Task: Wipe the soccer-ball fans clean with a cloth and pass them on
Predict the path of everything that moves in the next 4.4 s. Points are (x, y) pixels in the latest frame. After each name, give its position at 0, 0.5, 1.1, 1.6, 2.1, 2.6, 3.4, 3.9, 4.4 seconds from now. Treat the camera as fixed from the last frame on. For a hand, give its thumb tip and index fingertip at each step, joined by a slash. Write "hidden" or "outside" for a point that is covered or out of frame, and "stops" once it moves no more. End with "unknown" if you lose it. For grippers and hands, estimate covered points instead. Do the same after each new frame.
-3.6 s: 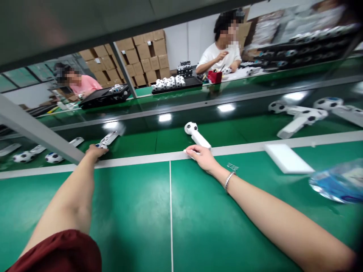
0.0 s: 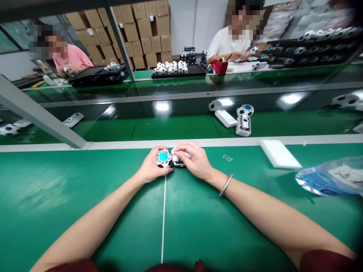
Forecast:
small white cloth: (178, 153) (169, 163) (189, 142) (188, 146) (184, 146) (177, 155) (175, 155) (195, 138) (198, 137)
soccer-ball handheld fan: (174, 159) (183, 160) (179, 159) (293, 119) stops
soccer-ball handheld fan: (73, 120) (73, 120) (73, 120) (73, 120) (98, 118) (174, 149) (181, 155) (186, 146) (172, 120)
left hand: (170, 170)/(167, 152) (173, 171)/(170, 154) (164, 162)/(170, 147) (163, 123)/(168, 111) (104, 127)/(93, 123) (163, 167)/(161, 150) (169, 171)/(170, 155) (166, 160)/(162, 145) (168, 119)/(157, 113)
right hand: (177, 153)/(174, 153) (170, 162)/(169, 163) (186, 141)/(184, 142) (185, 145)/(183, 145) (181, 146)/(179, 147) (177, 155)/(174, 155) (174, 154)/(172, 154) (194, 130)/(191, 132) (197, 130)/(194, 132)

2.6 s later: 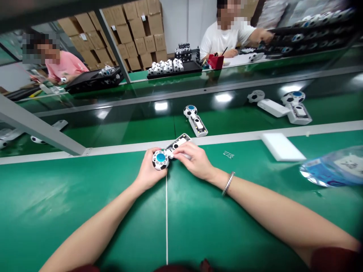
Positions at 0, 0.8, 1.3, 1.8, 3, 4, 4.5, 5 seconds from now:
small white cloth: (176, 156) (174, 155) (193, 137) (197, 136) hidden (199, 161) (207, 158) (200, 162)
soccer-ball handheld fan: (170, 151) (178, 157) (185, 146) (171, 119) (240, 121) stops
left hand: (164, 168)/(160, 151) (169, 172)/(169, 155) (166, 161)/(161, 146) (165, 118)/(154, 113) unknown
right hand: (176, 155)/(173, 155) (173, 154)/(171, 155) (191, 128)/(189, 130) (195, 128)/(192, 131) unknown

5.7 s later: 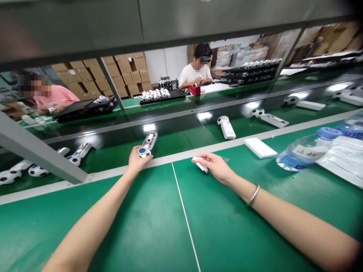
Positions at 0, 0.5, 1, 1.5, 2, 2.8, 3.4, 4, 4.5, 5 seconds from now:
small white cloth: (200, 164) (185, 170) (178, 178) (190, 162) (192, 159) (192, 159) (176, 181) (179, 172) (189, 163) (188, 162)
soccer-ball handheld fan: (147, 145) (182, 171) (184, 169) (185, 171) (180, 141) (232, 130) stops
soccer-ball handheld fan: (81, 153) (81, 153) (81, 153) (81, 153) (81, 153) (154, 155) (187, 169) (189, 169) (179, 145) (195, 136)
soccer-ball handheld fan: (45, 164) (45, 164) (45, 164) (45, 164) (45, 164) (45, 164) (45, 164) (45, 164) (45, 164) (103, 167)
left hand: (152, 156)/(143, 148) (181, 192)/(175, 174) (181, 193)/(177, 175) (181, 194)/(177, 176) (166, 144)/(176, 138) (156, 167)/(147, 156) (182, 189)/(175, 166) (182, 190)/(177, 167) (165, 146)/(173, 142) unknown
right hand: (197, 159)/(195, 158) (186, 172)/(183, 172) (180, 181)/(178, 182) (188, 162)/(186, 162) (190, 159)/(187, 160) (189, 159)/(187, 159) (178, 181)/(175, 182) (181, 172)/(178, 173) (187, 164)/(185, 164) (186, 162)/(184, 162)

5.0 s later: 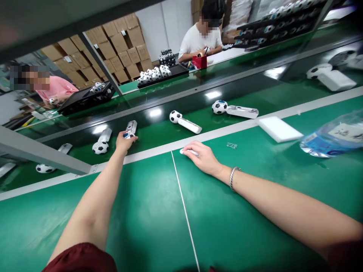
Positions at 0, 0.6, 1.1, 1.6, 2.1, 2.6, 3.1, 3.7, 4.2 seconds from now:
small white cloth: (187, 152) (182, 163) (175, 171) (187, 151) (184, 156) (186, 154) (183, 162) (173, 171) (185, 160)
soccer-ball handheld fan: (123, 153) (182, 163) (181, 164) (181, 147) (243, 110) stops
soccer-ball handheld fan: (102, 141) (102, 141) (102, 141) (102, 141) (102, 141) (150, 141) (175, 162) (176, 165) (177, 161)
right hand: (185, 152)/(183, 153) (182, 164)/(179, 164) (176, 171)/(175, 172) (185, 151)/(184, 151) (182, 157)/(179, 157) (183, 155)/(181, 155) (181, 163)/(179, 163) (175, 173)/(174, 173) (182, 161)/(180, 161)

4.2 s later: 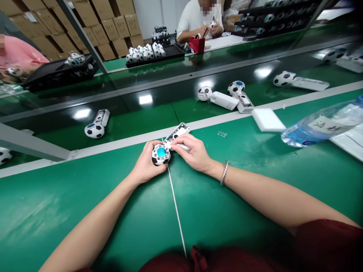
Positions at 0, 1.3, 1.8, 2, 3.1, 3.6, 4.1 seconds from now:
small white cloth: (177, 146) (180, 142) (165, 154) (170, 152) (179, 143) stops
soccer-ball handheld fan: (170, 144) (202, 107) stops
soccer-ball handheld fan: (97, 124) (166, 141) (175, 148) (174, 147) (277, 84) stops
soccer-ball handheld fan: hidden (35, 139) (35, 139) (35, 139) (35, 139) (72, 129) (106, 124)
left hand: (163, 163)/(162, 144) (165, 160)/(159, 141) (173, 167)/(170, 150) (173, 168)/(170, 149) (149, 116)/(147, 100) (90, 135)/(74, 132) (104, 128)/(111, 130)
right hand: (173, 147)/(172, 147) (176, 142)/(174, 142) (167, 155)/(166, 156) (170, 153)/(168, 154) (176, 143)/(175, 143) stops

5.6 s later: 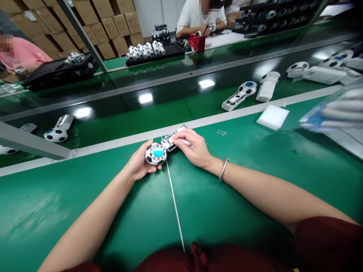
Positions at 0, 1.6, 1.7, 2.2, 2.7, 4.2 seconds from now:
small white cloth: (178, 141) (176, 140) (177, 140) (165, 153) (161, 155) (177, 139)
soccer-ball handheld fan: (166, 146) (178, 106) stops
soccer-ball handheld fan: (59, 128) hidden (118, 122) (171, 143) (171, 144) (182, 101)
soccer-ball handheld fan: (20, 138) (20, 138) (20, 138) (20, 138) (20, 138) (79, 113)
right hand: (175, 141)/(173, 141) (173, 140)/(172, 141) (174, 140)/(173, 141) (166, 154)/(165, 154) (164, 156)/(163, 156) (173, 139)/(172, 139)

